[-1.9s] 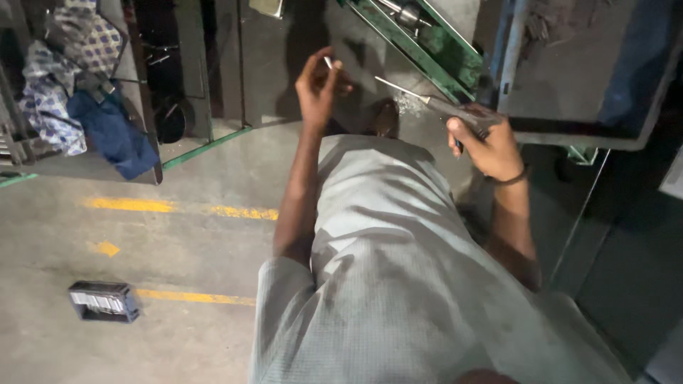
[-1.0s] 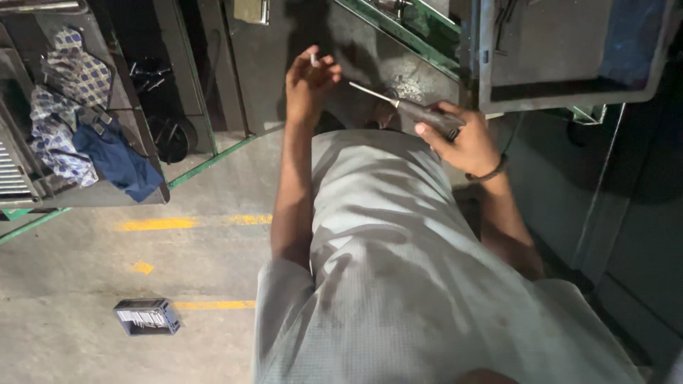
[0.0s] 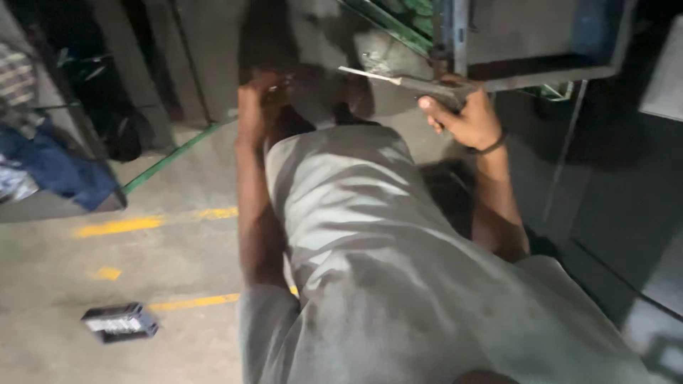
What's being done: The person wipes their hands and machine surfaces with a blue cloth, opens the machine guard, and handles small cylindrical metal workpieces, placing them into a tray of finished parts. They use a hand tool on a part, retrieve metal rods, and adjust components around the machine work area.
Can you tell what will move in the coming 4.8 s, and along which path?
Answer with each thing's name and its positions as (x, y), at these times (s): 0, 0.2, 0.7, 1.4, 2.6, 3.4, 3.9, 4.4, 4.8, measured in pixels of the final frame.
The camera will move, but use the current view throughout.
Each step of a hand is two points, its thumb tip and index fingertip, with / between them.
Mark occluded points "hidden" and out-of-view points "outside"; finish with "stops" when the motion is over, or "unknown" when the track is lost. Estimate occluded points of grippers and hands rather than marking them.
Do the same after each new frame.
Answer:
thin file with dark handle: (411, 83) (411, 90) (572, 58) hidden hidden hidden hidden hidden hidden
small steel pin: (280, 85) (305, 80) (238, 88) (144, 159) (56, 163) outside outside outside outside
flat metal snap gauge: (21, 119) (21, 119) (21, 119) (21, 119) (26, 133) outside outside outside outside
left hand: (286, 88)/(289, 75) (301, 86)/(308, 72) (244, 91)/(244, 81) (146, 160)/(138, 149) (55, 167)/(58, 158) outside outside outside outside
right hand: (420, 106)/(427, 108) (424, 110)/(430, 109) (537, 87)/(565, 73) (155, 55)/(154, 50) (20, 125)/(9, 121) outside outside outside outside

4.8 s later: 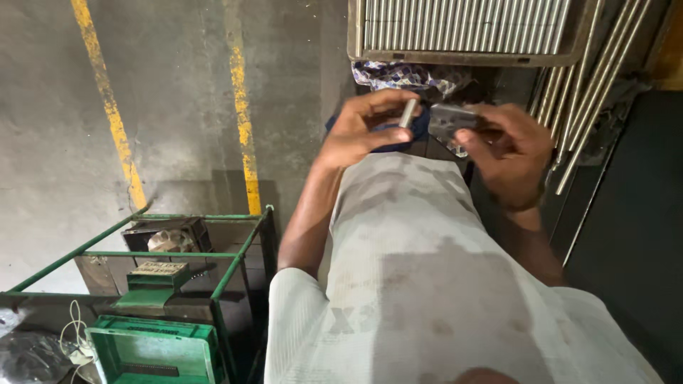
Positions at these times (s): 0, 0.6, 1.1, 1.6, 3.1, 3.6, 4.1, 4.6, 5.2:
small steel pin: (408, 113) (423, 116) (386, 99) (445, 98) hidden (429, 210) hidden hidden hidden
flat metal snap gauge: (452, 121) (433, 124) (440, 125) hidden (455, 126) (455, 126) (455, 126) hidden hidden
left hand: (409, 139)/(416, 99) (422, 138)/(426, 103) (394, 94)/(393, 92) (450, 101)/(445, 111) (437, 126)/(437, 128) (434, 220)/(430, 221) (387, 316)/(383, 312) (345, 375)/(345, 370) (332, 373)/(336, 377)
right hand: (457, 130)/(465, 109) (443, 138)/(447, 120) (446, 122)/(452, 119) (455, 103)/(461, 88) (586, 86)/(595, 68) (411, 237)/(414, 233) (337, 311)/(343, 309) outside (439, 367)/(443, 373)

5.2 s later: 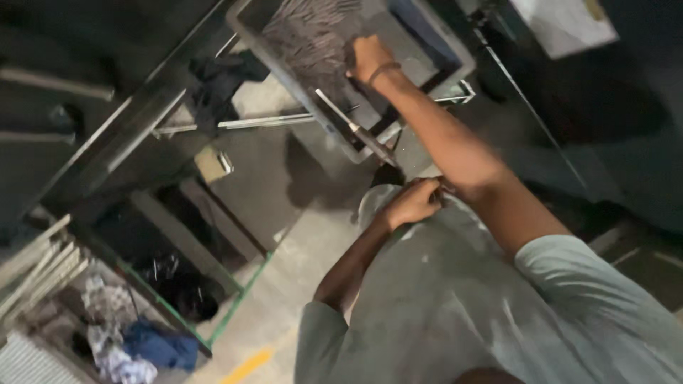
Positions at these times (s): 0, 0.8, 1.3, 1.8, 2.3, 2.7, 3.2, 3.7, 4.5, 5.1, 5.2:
sliding machine door with window: (619, 53) (619, 53) (619, 53) outside outside outside outside outside outside outside outside
small steel pin blank: hidden (508, 117) (572, 172) hidden hidden hidden hidden hidden hidden hidden hidden
left hand: (441, 203)/(448, 189) (601, 93)/(604, 86) outside outside outside outside outside outside outside outside outside
right hand: (347, 69)/(353, 52) (516, 101)/(490, 110) (582, 168)/(582, 163) outside outside outside outside outside unknown

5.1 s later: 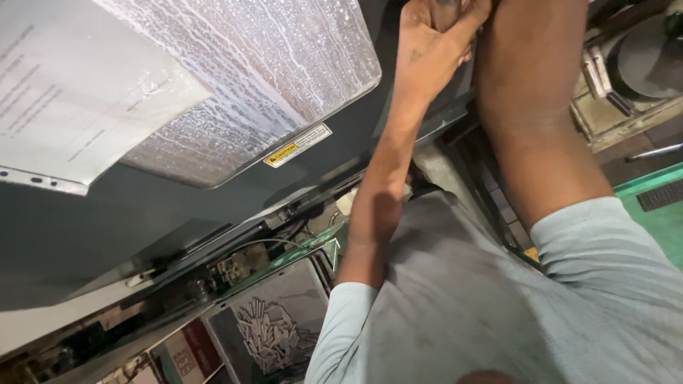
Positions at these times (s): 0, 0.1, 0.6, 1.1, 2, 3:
sliding machine door with window: (235, 112) (236, 110) (235, 110) (237, 108) (234, 101) (160, 132)
left hand: outside/(469, 33) outside/(465, 36) outside/(459, 37) outside/(445, 42) (445, 1)/(453, 15) (338, 93)/(347, 108)
right hand: (496, 15)/(497, 9) (496, 15)/(496, 10) (489, 17)/(490, 18) (477, 18)/(478, 24) (489, 17)/(491, 26) outside

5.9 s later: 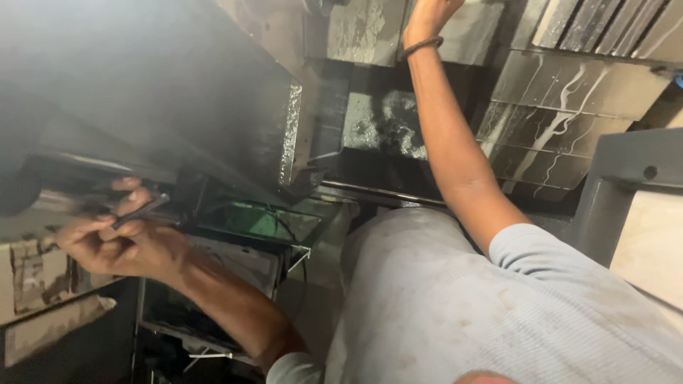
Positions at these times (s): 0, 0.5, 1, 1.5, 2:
small steel pin: (141, 211) (219, 226) (397, 237) (546, 229) hidden
sliding machine door with window: (117, 96) (137, 123) (174, 174) (293, 208) (267, 212)
small machined steel pin: hidden hidden hidden (598, 311) (405, 326)
left hand: (130, 220)/(112, 214) (178, 238)/(174, 219) (414, 251)/(408, 229) (562, 254)/(560, 238) (366, 230)/(375, 214)

